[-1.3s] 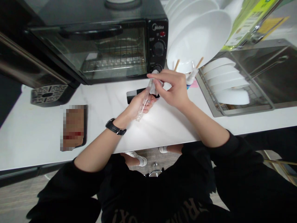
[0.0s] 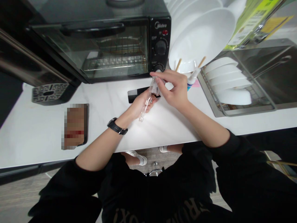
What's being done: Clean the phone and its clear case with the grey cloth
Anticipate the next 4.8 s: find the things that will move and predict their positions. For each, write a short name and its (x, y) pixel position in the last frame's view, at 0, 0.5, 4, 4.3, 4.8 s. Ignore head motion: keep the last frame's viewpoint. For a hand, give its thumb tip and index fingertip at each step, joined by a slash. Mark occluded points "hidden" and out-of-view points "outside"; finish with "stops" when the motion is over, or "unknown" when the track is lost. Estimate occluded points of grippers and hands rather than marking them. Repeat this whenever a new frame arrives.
clear phone case: (148, 98) (144, 93) (146, 95) (144, 94) (148, 98)
grey cloth: (155, 86) (140, 107) (144, 103) (142, 108) (156, 87)
left hand: (156, 84)/(154, 99) (149, 83)/(153, 90) (150, 87)/(153, 92) (149, 86)/(155, 92) (156, 85)/(155, 100)
right hand: (158, 79)/(149, 75) (140, 116)/(131, 115) (143, 111)/(135, 109) (141, 115)/(133, 113) (155, 81)/(147, 78)

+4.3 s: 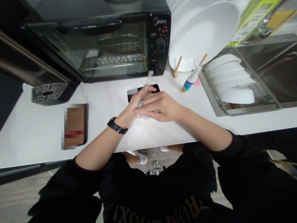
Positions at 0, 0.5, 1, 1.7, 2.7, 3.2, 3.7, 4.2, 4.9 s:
clear phone case: (144, 94) (148, 98) (149, 97) (149, 97) (150, 93) (152, 89) (135, 82) (148, 90) (150, 89)
grey cloth: (142, 108) (156, 86) (143, 103) (157, 85) (147, 103) (155, 91) (155, 79) (160, 81) (150, 88)
left hand: (149, 85)/(155, 91) (156, 83)/(155, 99) unknown
right hand: (141, 115)/(133, 113) (155, 80)/(147, 77) (142, 110)/(134, 109) (154, 79)/(147, 76) (143, 102)/(135, 98) (149, 80)/(146, 79) (161, 71)/(162, 70) (160, 77)/(150, 72) (154, 92)/(140, 82)

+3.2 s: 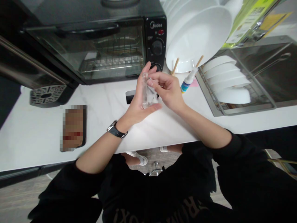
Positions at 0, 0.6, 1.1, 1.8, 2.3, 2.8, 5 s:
clear phone case: (149, 91) (133, 84) (146, 92) (147, 91) stops
grey cloth: (153, 93) (152, 81) (157, 82) (148, 89) (154, 83) (145, 90) (146, 90)
left hand: (160, 114)/(153, 65) (134, 86)/(142, 60) (134, 95)/(159, 85) (140, 93)/(156, 83) (138, 94)/(157, 79) (140, 92)/(155, 84) (137, 97)/(157, 82)
right hand: (147, 82)/(143, 81) (158, 73)/(159, 72) (157, 80)/(147, 74) (151, 94)/(137, 84) (159, 81)/(147, 72) (147, 99)/(134, 90) (153, 95)/(138, 88)

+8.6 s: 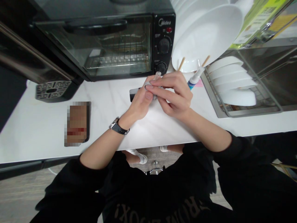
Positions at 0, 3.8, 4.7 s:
clear phone case: (153, 86) (151, 97) (153, 104)
grey cloth: (151, 90) (160, 85) (157, 86)
left hand: (147, 97)/(163, 79) (138, 75)/(161, 78) (146, 83)/(154, 86)
right hand: (159, 96)/(145, 89) (165, 82)/(153, 74) (157, 83)/(148, 79)

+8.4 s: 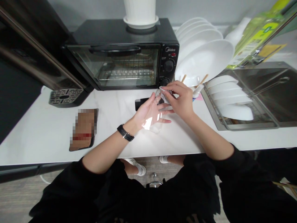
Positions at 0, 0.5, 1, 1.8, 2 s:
clear phone case: (155, 111) (149, 103) (154, 109) (145, 101) (149, 102)
grey cloth: (164, 96) (148, 117) (163, 96) (149, 117) (158, 103)
left hand: (154, 92)/(169, 93) (140, 87)/(150, 82) (149, 89)/(163, 86) (135, 85)/(145, 79) (140, 84)/(152, 79)
right hand: (163, 90)/(160, 90) (148, 121)/(144, 120) (162, 92)/(158, 92) (149, 119)/(145, 119) (157, 100)/(154, 101)

